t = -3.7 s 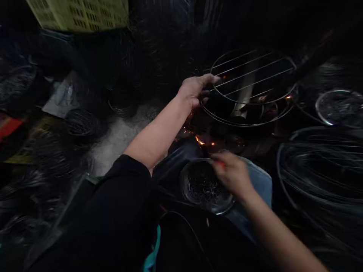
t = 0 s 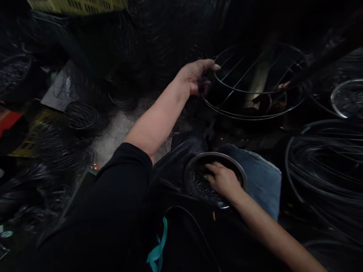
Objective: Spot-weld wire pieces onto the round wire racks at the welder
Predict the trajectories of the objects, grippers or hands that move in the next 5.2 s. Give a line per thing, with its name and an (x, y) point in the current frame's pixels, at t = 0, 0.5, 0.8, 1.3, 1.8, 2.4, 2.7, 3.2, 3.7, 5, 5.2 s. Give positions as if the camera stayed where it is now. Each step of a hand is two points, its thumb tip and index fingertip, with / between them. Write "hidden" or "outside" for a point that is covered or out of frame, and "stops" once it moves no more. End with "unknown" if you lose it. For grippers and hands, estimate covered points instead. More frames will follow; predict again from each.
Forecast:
round wire rack: (254, 79) (248, 85) (254, 83) (262, 79) (265, 69) (267, 66) (266, 69) (262, 71) (258, 73) (266, 68) (266, 66)
short wire piece: hidden (223, 176) (235, 157) (266, 109) (267, 103) (267, 98) (269, 97) hidden hidden hidden hidden
left hand: (210, 53)/(199, 58) (216, 80)/(199, 83) (220, 84)/(204, 86) (229, 83)/(211, 83) (230, 73)/(213, 72) (231, 66)/(214, 67) (231, 66)/(213, 68) unknown
right hand: (209, 173)/(204, 171) (237, 179)/(224, 175) (289, 187)/(275, 188) (274, 112)/(268, 110) (271, 107)/(271, 108) (274, 99)/(275, 101) (275, 98)/(274, 99) unknown

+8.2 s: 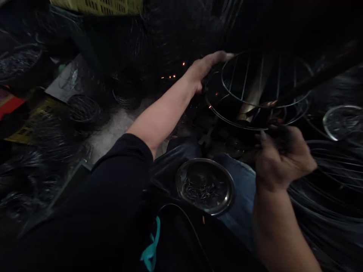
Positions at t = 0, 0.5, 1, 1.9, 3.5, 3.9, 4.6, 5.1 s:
round wire rack: hidden (251, 88) (242, 93) (247, 94) (255, 86) (256, 85) (260, 84) (259, 84)
short wire piece: hidden hidden (211, 182) (243, 201) hidden (257, 116) (258, 114) (261, 112)
right hand: (264, 134)/(268, 128) (191, 184)/(187, 185) (214, 187)/(212, 183) (247, 206)/(246, 205) unknown

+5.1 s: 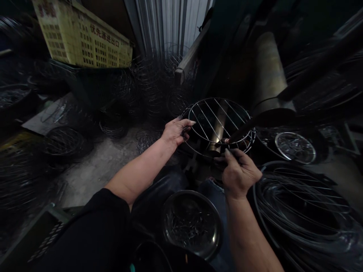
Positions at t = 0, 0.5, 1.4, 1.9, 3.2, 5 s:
round wire rack: (218, 127) (221, 128) (218, 136) (219, 130) (220, 129) hidden
short wire piece: hidden hidden (216, 190) (222, 151) (221, 150) hidden
left hand: (195, 123)/(187, 121) (194, 117)/(186, 117) (194, 133)/(187, 129) (196, 129)/(187, 126) (197, 123)/(188, 119) unknown
right hand: (225, 149)/(226, 150) (232, 166)/(232, 161) (216, 197)/(214, 191) (226, 155)/(225, 154) (223, 154)/(225, 152) (188, 226)/(183, 225)

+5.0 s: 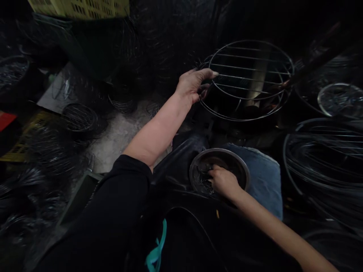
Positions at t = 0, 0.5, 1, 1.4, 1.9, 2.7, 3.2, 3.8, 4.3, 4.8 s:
round wire rack: hidden (246, 80) (252, 80) (259, 74) (258, 74) (260, 71) (260, 74) (261, 73) (261, 72) (257, 76)
short wire piece: hidden (227, 173) (237, 172) (270, 100) (261, 106) (271, 94) (269, 97) (268, 100) hidden hidden
right hand: (215, 178)/(208, 179) (228, 175)/(227, 171) (240, 170)/(239, 168) (275, 102)/(276, 99) (264, 106)/(265, 105) (275, 94)/(275, 96) (274, 97)/(273, 98) (270, 100)/(275, 100) (215, 172)/(208, 171) (214, 178)/(205, 179)

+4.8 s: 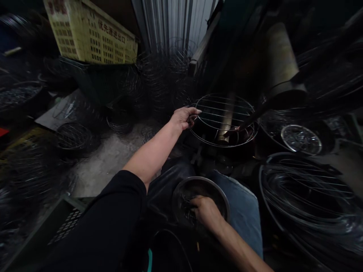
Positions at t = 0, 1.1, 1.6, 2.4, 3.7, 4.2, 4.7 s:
round wire rack: (224, 119) (226, 117) (228, 114) (230, 114) (231, 119) (220, 122) (224, 124)
short wire piece: hidden (225, 140) (231, 134) (235, 133) hidden hidden hidden
left hand: (201, 111)/(193, 109) (204, 113)/(198, 108) (206, 111)/(199, 106) (208, 111)/(200, 106) (203, 98)/(205, 104) (197, 115)/(187, 114) (204, 120)/(194, 114)
right hand: (197, 208)/(189, 209) (226, 141)/(228, 139) (232, 135)/(234, 135) (235, 134)/(238, 135) (205, 183)/(202, 180) (196, 206)/(188, 203) (209, 214)/(197, 210)

